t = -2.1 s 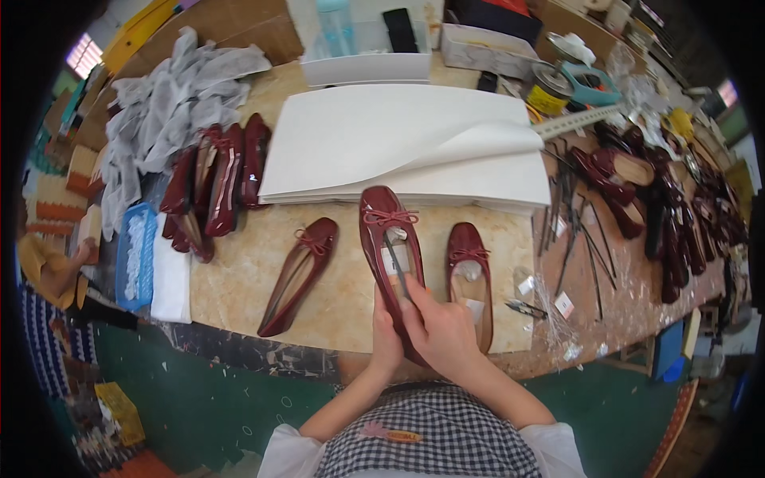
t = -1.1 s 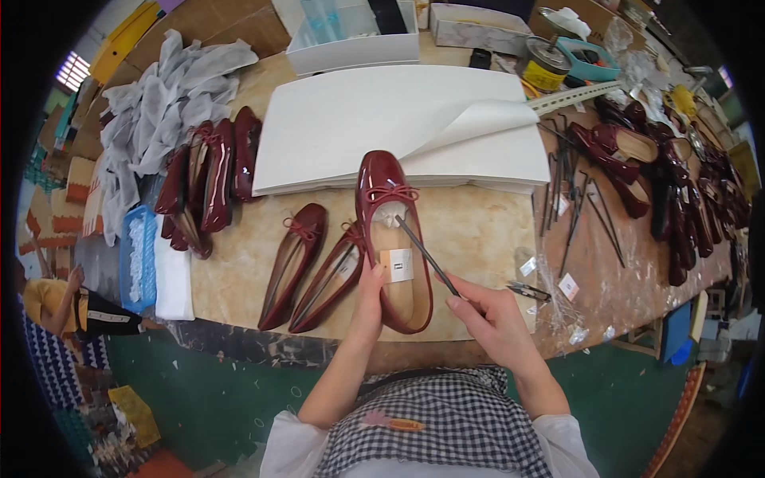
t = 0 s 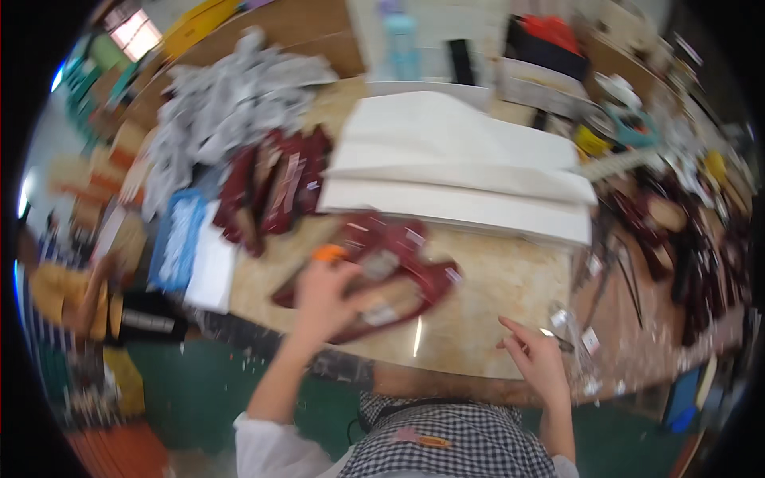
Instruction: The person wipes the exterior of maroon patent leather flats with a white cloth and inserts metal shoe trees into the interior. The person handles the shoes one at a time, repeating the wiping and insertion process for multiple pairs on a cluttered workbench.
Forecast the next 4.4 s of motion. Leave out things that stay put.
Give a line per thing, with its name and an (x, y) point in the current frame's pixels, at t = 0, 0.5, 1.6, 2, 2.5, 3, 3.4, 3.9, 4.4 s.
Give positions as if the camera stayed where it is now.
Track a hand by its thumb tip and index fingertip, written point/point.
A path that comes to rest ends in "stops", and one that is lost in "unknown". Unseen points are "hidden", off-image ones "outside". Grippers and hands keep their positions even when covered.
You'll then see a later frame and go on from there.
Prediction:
maroon patent flat: (325, 257) (246, 175) (264, 172) stops
maroon patent flat: (377, 261) (271, 189) (288, 189) stops
maroon patent flat: (397, 301) (300, 181) (315, 175) stops
maroon patent flat: hidden hidden (425, 319) (347, 335) (417, 295) stops
maroon patent flat: hidden hidden (478, 297) (474, 301) (517, 311) (532, 298) (532, 298) (511, 302) (500, 288)
white tissue sheet: hidden hidden hidden hidden (477, 173) (509, 194) (505, 326) (504, 299) hidden
left hand: (360, 289)/(356, 268) (282, 154)/(274, 128) (411, 292)/(382, 245) (329, 339)/(314, 301) (428, 246)/(417, 210) (492, 257)/(485, 248) (494, 310)/(489, 289) (522, 381)/(513, 357) (522, 288)/(516, 253)
right hand: (510, 341)/(507, 319) (638, 281)/(647, 259) (437, 331)/(448, 305) (508, 326)/(508, 312) (531, 346)/(533, 323) (553, 335)/(566, 305) (518, 353)/(531, 309) (508, 305)/(502, 287) (522, 287)/(531, 262)

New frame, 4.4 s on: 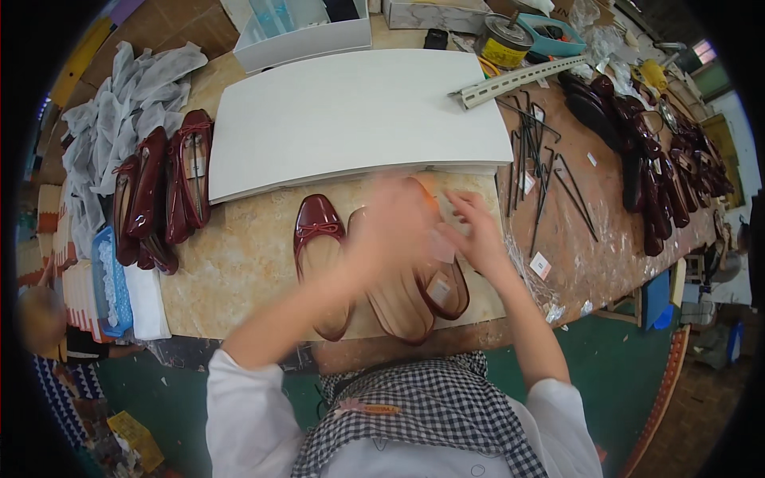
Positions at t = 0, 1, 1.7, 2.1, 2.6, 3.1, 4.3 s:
maroon patent flat: (323, 263) (323, 263) (323, 263) (323, 263) (323, 263) (320, 270) (310, 273)
maroon patent flat: (392, 287) (392, 287) (376, 270) stops
white tissue sheet: (359, 117) (415, 234) (371, 252) stops
white tissue sheet: hidden hidden (336, 119) (325, 119) (369, 286) (312, 265) (291, 250)
bunch of dark support rods: (526, 146) (526, 146) (526, 146) (526, 146) (526, 146) (526, 146) (528, 161)
left hand: (436, 228)/(420, 189) (384, 281)/(383, 265) (431, 341)/(411, 337) (330, 128)/(322, 107) (338, 274)/(317, 241) (379, 333)/(365, 324) (288, 301)/(289, 297)
right hand: (439, 224)/(443, 194) (410, 265)/(409, 225) (371, 245)/(370, 208) (436, 271)/(433, 235) (398, 275)/(395, 225) (323, 270)/(315, 260) (511, 148)/(523, 154)

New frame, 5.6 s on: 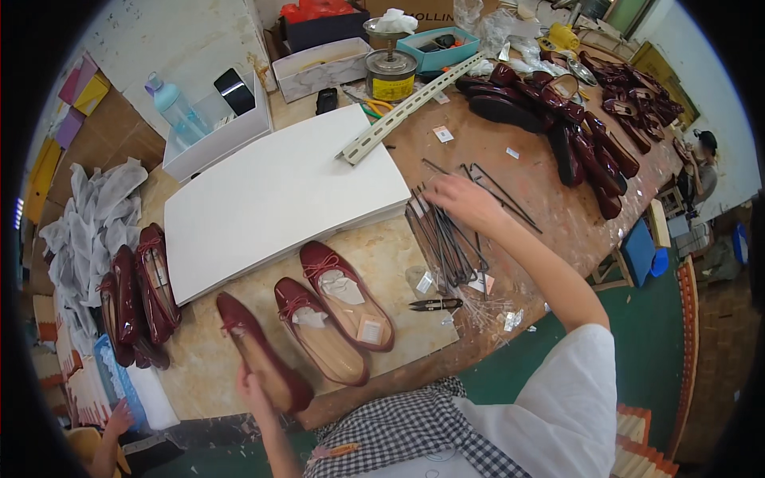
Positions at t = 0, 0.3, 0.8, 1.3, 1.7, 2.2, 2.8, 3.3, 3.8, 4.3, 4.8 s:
maroon patent flat: (263, 351) (257, 332) (273, 295) (275, 311) (267, 305) (234, 347) stops
maroon patent flat: (320, 331) (320, 331) (320, 331) (320, 331) (320, 331) (327, 326) (275, 305) (275, 318) (271, 323) (263, 344) (263, 344)
maroon patent flat: (347, 295) (347, 295) (347, 295) (347, 295) (347, 295) (347, 295) (347, 295) (347, 295) (347, 295) (312, 304) (287, 307)
white tissue sheet: (341, 287) (341, 287) (341, 287) (341, 287) (341, 287) (341, 287) (341, 287) (341, 287) (341, 287) (303, 288) (291, 296)
white tissue sheet: (308, 317) (308, 317) (308, 317) (308, 317) (308, 317) (316, 310) (271, 291) (275, 293) (272, 319) (267, 333) (267, 333)
dark shoe support rod: hidden (455, 226) (309, 301) (285, 298) (271, 297) (228, 357) stops
dark shoe support rod: hidden hidden hidden hidden hidden (442, 218) (301, 308) (299, 305) (275, 332) (256, 354) (256, 354)
dark shoe support rod: hidden hidden hidden hidden hidden hidden hidden hidden (445, 227) (368, 258) (303, 292)
left hand: (249, 369)/(244, 350) (239, 355)/(262, 333) (241, 326)/(268, 298) (259, 344)/(274, 312) (253, 352)/(267, 316) (319, 349)/(294, 323) (269, 327)/(279, 304) (270, 339)/(281, 310) (289, 340)/(262, 318) (307, 328)/(325, 306) (305, 346)/(296, 303)
right hand: (451, 209)/(441, 196) (458, 237)/(469, 238) (333, 341)/(321, 312) (284, 329)/(271, 303) (284, 337)/(273, 308) (448, 230)/(458, 227) (332, 344)/(318, 317) (310, 331)/(301, 305) (440, 250)/(448, 246) (392, 295)/(388, 272) (324, 318)/(317, 294)

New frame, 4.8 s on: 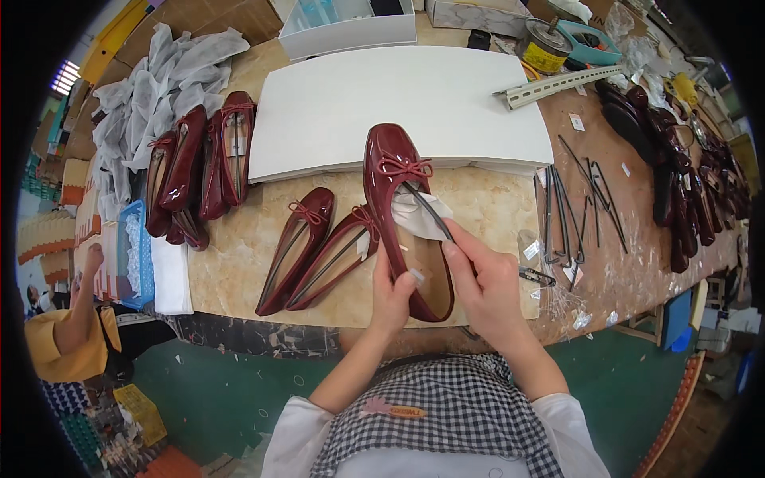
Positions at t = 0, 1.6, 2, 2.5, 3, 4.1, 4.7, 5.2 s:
maroon patent flat: hidden hidden hidden (696, 206) (696, 206) (669, 205) (483, 254) (382, 256)
maroon patent flat: hidden hidden hidden (682, 224) (616, 211) (621, 228) (652, 224) (643, 274)
maroon patent flat: hidden hidden hidden (672, 222) (636, 253) (621, 272) (621, 272) (637, 294)
nested bunch of maroon flats: hidden (663, 199) (651, 188) (610, 200) stops
right hand: (447, 249)/(445, 220) (645, 221)/(662, 224) (633, 208)/(651, 211) (673, 244)/(692, 230) (625, 249)/(630, 238) (646, 214)/(655, 206) (648, 250)/(654, 234) (627, 290)/(625, 299)

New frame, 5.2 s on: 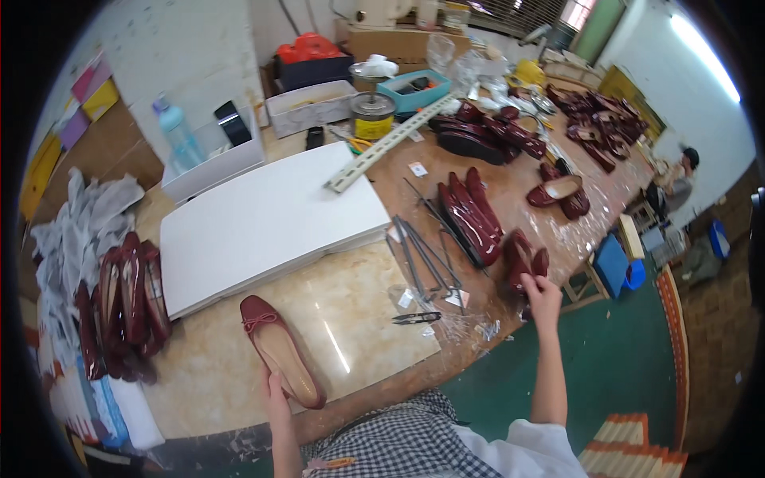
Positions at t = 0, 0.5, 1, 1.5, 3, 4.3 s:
maroon patent flat: (282, 351) (258, 348) stops
maroon patent flat: (516, 261) (294, 322) stops
maroon patent flat: (534, 277) (365, 316) (347, 320) (347, 320) (361, 322) (351, 313)
white tissue sheet: hidden (252, 227) (240, 222) (335, 350) (355, 302) (346, 300)
white tissue sheet: hidden hidden hidden hidden (272, 224) (367, 375)
left hand: (271, 373)/(266, 360) (256, 358)/(209, 333) (276, 242)/(264, 232) (342, 354)/(334, 330) (418, 398)/(389, 373) (339, 356)/(333, 339)
right hand: (520, 281)/(525, 288) (355, 380)/(351, 333) (399, 340)/(395, 312) (374, 359)/(369, 311) (355, 304)/(355, 273) (340, 348)/(329, 327)

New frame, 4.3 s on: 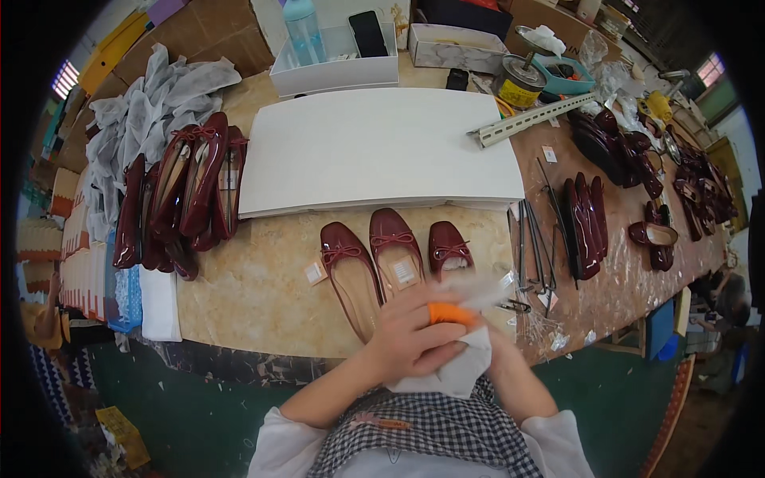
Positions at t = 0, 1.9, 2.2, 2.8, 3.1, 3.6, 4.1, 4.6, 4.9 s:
maroon patent flat: (353, 281) (353, 281) (353, 281) (346, 287) (347, 284) (382, 269) (348, 252) (355, 262) (300, 281)
white tissue sheet: (454, 347) (394, 247) stops
white tissue sheet: (380, 146) (397, 321) (352, 304) (345, 277) (349, 274) (379, 248) (347, 233) (355, 240) (299, 271)
dark shoe support rod: hidden hidden hidden hidden hidden (542, 223) (379, 255) (364, 254) (330, 270)
left hand: (444, 321)/(448, 302) (392, 309)/(390, 292) (347, 283)/(348, 261) (416, 340)/(399, 345) (365, 316)/(351, 288) (358, 287)/(400, 286) (323, 270)/(351, 248) (333, 297)/(367, 269) (313, 295)/(293, 274)
right hand: (441, 310)/(431, 282) (417, 301)/(410, 262) (385, 313)/(364, 262) (354, 263)/(343, 228) (362, 250)/(363, 201) (537, 251)/(546, 251) (403, 303)/(392, 274) (371, 293)/(371, 263) (517, 252)/(520, 250)

